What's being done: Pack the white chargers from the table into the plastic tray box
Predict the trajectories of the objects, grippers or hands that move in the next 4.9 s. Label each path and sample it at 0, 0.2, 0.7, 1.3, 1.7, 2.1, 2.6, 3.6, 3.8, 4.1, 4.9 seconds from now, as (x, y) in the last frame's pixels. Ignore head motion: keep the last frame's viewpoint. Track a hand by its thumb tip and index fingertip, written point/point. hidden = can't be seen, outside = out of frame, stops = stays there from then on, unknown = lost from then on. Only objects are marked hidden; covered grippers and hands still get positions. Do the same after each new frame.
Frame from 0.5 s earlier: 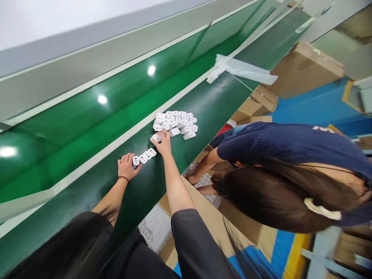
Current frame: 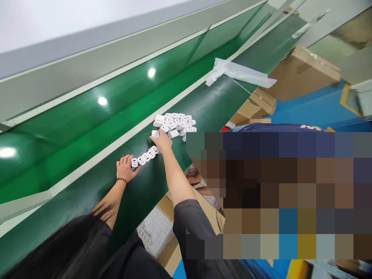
row of white chargers: (142, 160) (142, 160) (143, 160) (142, 159) (139, 159) (106, 197) (81, 224) (83, 225) (80, 227) (75, 230) (78, 229)
bunch of four white chargers: hidden hidden (159, 132) (160, 145) (153, 147) (127, 184) (106, 215) stops
left hand: (139, 165)/(133, 156) (139, 166)/(133, 157) (140, 166)/(134, 157) (141, 166)/(133, 155) (141, 167)/(133, 154) (106, 203)/(100, 190) (79, 238)/(66, 216) (81, 233)/(79, 215) (79, 234)/(75, 216) (74, 233)/(69, 219) (72, 240)/(74, 223)
right hand: (152, 136)/(158, 131) (154, 138)/(157, 131) (158, 138)/(160, 125) (159, 144)/(161, 139) (150, 145)/(152, 141) (123, 182)/(126, 176) (109, 214)/(112, 201) (88, 231)/(81, 220) (86, 232)/(81, 219) (75, 237)/(74, 223) (100, 232)/(91, 218)

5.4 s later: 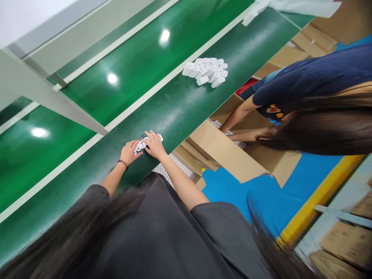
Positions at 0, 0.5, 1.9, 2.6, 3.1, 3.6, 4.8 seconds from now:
row of white chargers: (140, 146) (140, 148) (135, 148) (138, 150) (133, 149) (124, 150) (129, 158)
left hand: (141, 152)/(138, 141) (139, 151)/(137, 144) (131, 151)/(136, 143) (141, 154)/(138, 144) (138, 152)/(133, 144) unknown
right hand: (146, 148)/(142, 141) (142, 149)/(146, 140) (143, 154)/(141, 144) (145, 155)/(139, 140) (144, 155)/(142, 144) (129, 162)/(130, 150) (132, 165)/(121, 148)

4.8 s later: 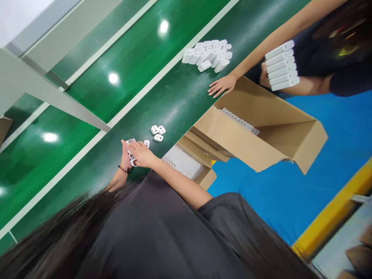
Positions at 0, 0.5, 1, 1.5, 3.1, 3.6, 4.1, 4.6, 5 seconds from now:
row of white chargers: (132, 152) (159, 154) (201, 176) (220, 197) (181, 173) (177, 174) (177, 174) hidden hidden
left hand: (123, 141)/(135, 143) (132, 143)/(148, 145) (159, 152)/(156, 154) (155, 163)/(152, 162) unknown
right hand: (135, 158)/(122, 141) (160, 154)/(161, 136) (225, 173)/(213, 156) (264, 201)/(241, 173) (188, 172)/(183, 169) (190, 171)/(188, 168) (188, 157)/(188, 154) (164, 139)/(162, 124) (157, 139)/(158, 128)

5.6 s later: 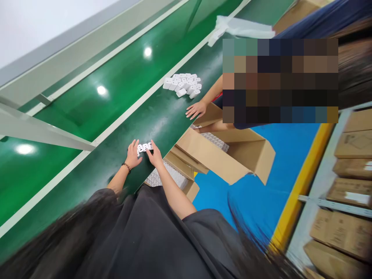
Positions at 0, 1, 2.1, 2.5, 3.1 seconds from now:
bunch of four white chargers: (145, 148) (140, 154) (148, 173) (151, 176) (166, 196)
left hand: (141, 157)/(138, 141) (144, 154)/(141, 149) (143, 162)/(157, 174) (149, 159)/(158, 167) (158, 159)/(154, 151)
right hand: (148, 150)/(150, 141) (149, 158)/(145, 147) (153, 189)/(151, 171) (158, 193)/(158, 175) (169, 198)/(173, 191)

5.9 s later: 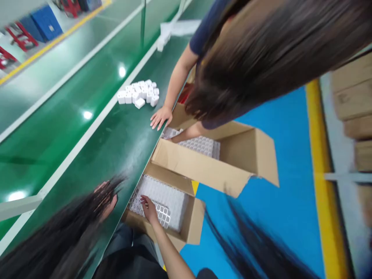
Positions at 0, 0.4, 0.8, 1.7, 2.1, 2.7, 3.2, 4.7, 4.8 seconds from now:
pile of white chargers: (139, 94) (139, 94) (142, 96) (143, 103) (126, 124) (114, 137) (112, 142) (98, 148) (98, 148)
white charger: hidden hidden hidden hidden hidden hidden (109, 168) (91, 202) (86, 199)
left hand: (114, 191)/(114, 182) (113, 163)/(112, 155) (114, 163)/(114, 155) (114, 162)/(106, 150) (114, 162)/(99, 153) (92, 163)/(86, 157) (91, 163)/(86, 157) (82, 211)/(91, 199) (82, 207)/(85, 195)
right hand: (144, 200)/(139, 196) (125, 139)/(130, 128) (115, 94)/(121, 92) (137, 94)/(143, 87) (117, 118)/(122, 108) (140, 110)/(144, 104) (116, 126)/(119, 122) (84, 207)/(90, 202) (84, 199)/(89, 193)

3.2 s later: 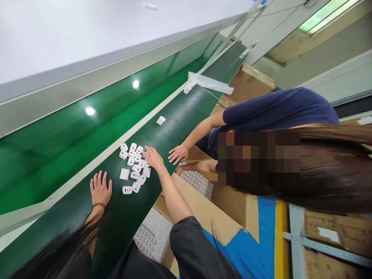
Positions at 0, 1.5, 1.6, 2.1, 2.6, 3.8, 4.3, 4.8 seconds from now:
pile of white chargers: (135, 164) (129, 174) stops
white charger: (127, 190) (105, 225) (100, 220) (107, 202) (105, 206) (95, 212) (100, 218) (92, 219)
white charger: hidden hidden hidden (116, 203) (114, 212) (109, 217) (107, 225) (94, 228)
left hand: (110, 180)/(106, 171) (100, 236)/(105, 221) (99, 231)/(100, 215) (107, 214)/(102, 206) (104, 214)/(107, 202) (91, 215)/(97, 207) (95, 220)/(101, 211) (93, 226)/(95, 214)
right hand: (144, 151)/(145, 146) (105, 234)/(108, 226) (107, 224)/(109, 216) (114, 207)/(117, 201) (114, 219)/(112, 210) (106, 226)/(109, 213) (102, 234)/(104, 220) (114, 217)/(115, 201)

